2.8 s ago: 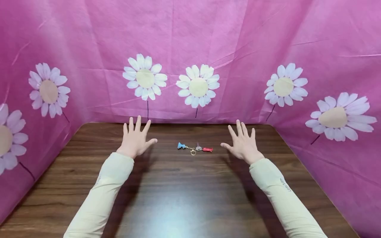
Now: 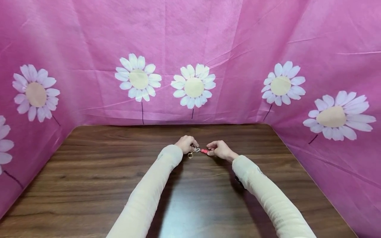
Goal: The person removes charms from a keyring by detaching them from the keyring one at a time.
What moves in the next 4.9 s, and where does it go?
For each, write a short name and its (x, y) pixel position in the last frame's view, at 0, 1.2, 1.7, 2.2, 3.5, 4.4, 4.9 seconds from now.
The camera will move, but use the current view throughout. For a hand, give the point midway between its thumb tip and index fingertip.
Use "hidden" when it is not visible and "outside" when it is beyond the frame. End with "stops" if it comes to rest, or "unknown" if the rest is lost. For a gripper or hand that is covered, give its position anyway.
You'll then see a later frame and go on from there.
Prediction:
keyring with blue figure charm: (193, 151) (193, 146) (197, 144) (198, 142) (195, 146) (186, 145) (187, 146)
red charm: (205, 151) hidden hidden (205, 138) (202, 141) (190, 152) hidden
left hand: (200, 149) (202, 138) (194, 131) (190, 137) stops
right hand: (211, 152) (195, 150) (200, 143) (201, 141) (197, 145) (192, 146) (196, 144)

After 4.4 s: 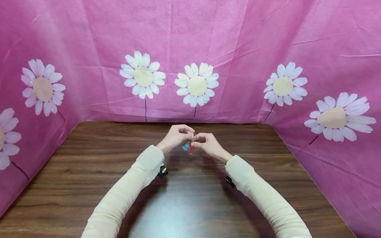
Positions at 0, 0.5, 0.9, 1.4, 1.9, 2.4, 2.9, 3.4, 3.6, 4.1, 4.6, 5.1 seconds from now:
keyring with blue figure charm: (189, 142) (190, 143) (191, 144) (192, 144) (192, 145) (193, 142) (195, 141) (196, 143) (194, 144) (196, 148) stops
red charm: (192, 149) hidden hidden hidden hidden (203, 141) (201, 142) (203, 143) hidden hidden hidden hidden
left hand: (197, 135) (196, 134) (196, 135) (197, 137) (197, 138) (195, 136) (196, 136) (197, 136) (198, 137) (200, 142) stops
right hand: (194, 144) (199, 141) (199, 139) (200, 137) (200, 138) (202, 134) (201, 134) (202, 137) (202, 138) (202, 139) (202, 141) (204, 142)

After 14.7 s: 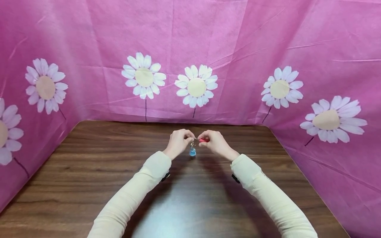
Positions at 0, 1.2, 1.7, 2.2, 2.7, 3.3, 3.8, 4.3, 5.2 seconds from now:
keyring with blue figure charm: (193, 147) (189, 143) (190, 140) (186, 142) (187, 142) (187, 143) (187, 143) (186, 143) (191, 143)
left hand: (198, 138) (192, 135) (189, 130) (187, 133) (189, 133) stops
right hand: (202, 142) (201, 141) (202, 144) (207, 139) (209, 138) (208, 142) (209, 142) (203, 135) (193, 140)

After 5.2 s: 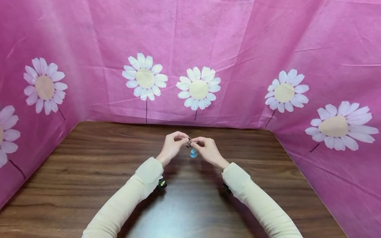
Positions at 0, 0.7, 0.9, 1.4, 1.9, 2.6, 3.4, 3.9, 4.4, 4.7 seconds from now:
keyring with blue figure charm: (192, 147) (196, 146) (196, 146) (204, 148) (200, 149) (197, 151) (194, 152) (196, 153) (198, 158) (198, 156)
left hand: (191, 139) (197, 139) (198, 139) (204, 141) (202, 140) (201, 143) (200, 144) (199, 144) stops
right hand: (194, 144) (200, 142) (201, 143) (207, 144) (204, 144) (200, 144) (199, 144) (199, 145) (199, 151) (200, 148)

